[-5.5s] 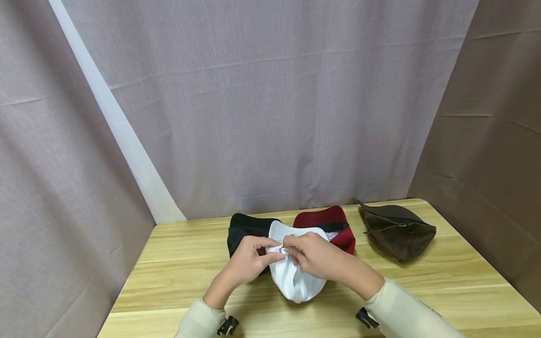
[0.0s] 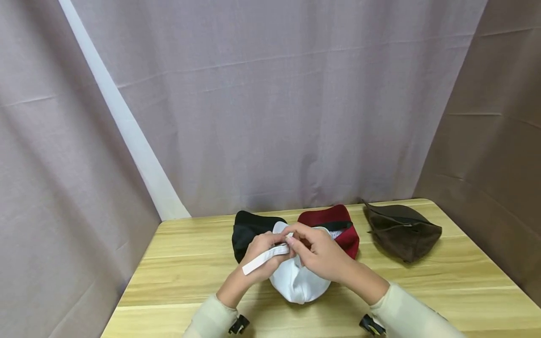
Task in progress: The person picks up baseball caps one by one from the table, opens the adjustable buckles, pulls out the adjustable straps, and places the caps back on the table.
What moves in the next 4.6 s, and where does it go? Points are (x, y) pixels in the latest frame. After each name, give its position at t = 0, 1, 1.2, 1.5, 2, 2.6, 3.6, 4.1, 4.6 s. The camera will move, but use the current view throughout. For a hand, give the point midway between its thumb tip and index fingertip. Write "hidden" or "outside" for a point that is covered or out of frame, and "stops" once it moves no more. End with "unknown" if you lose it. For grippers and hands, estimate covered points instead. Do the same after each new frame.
right hand: (292, 239) (300, 246) (301, 248) (303, 249) (303, 251) (301, 252) (303, 254) (301, 257) (303, 258)

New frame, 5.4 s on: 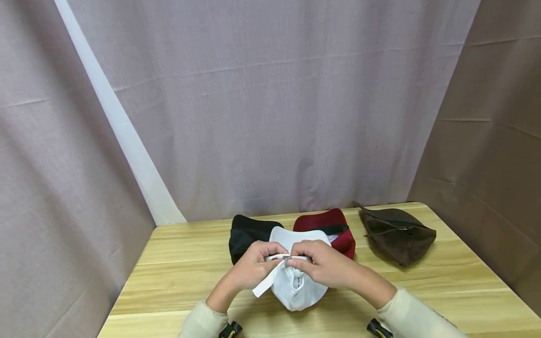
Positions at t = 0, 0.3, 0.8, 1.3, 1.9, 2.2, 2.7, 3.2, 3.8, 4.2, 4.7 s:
right hand: (300, 265) (302, 267) (303, 270) (303, 269) (305, 271) stops

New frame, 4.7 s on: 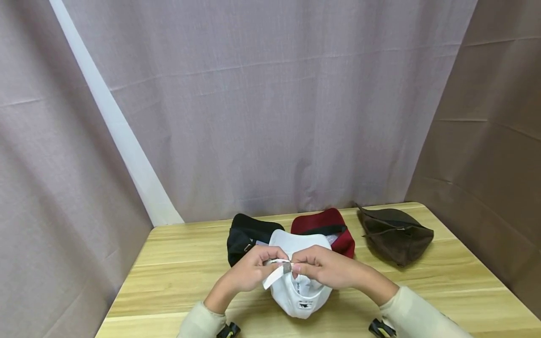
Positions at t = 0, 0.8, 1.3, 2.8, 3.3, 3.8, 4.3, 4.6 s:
right hand: (303, 273) (304, 271) (301, 272) (303, 272) (303, 272) (301, 269) (303, 267) (306, 259)

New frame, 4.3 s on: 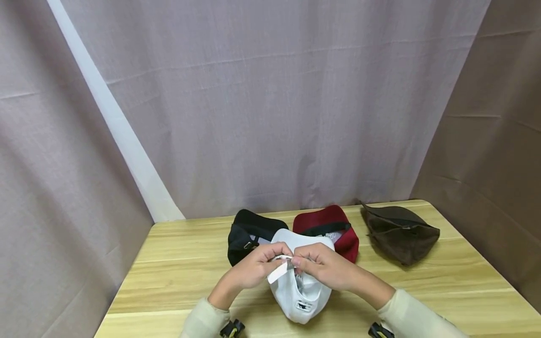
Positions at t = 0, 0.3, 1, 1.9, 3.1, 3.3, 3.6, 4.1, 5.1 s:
left hand: (298, 262) (298, 259) (297, 249) (295, 250) (296, 246) (296, 247) (294, 247) (295, 249) (290, 249)
right hand: (306, 267) (309, 259) (311, 247) (299, 254) (301, 250) (301, 251) (300, 251) (304, 254) (303, 245)

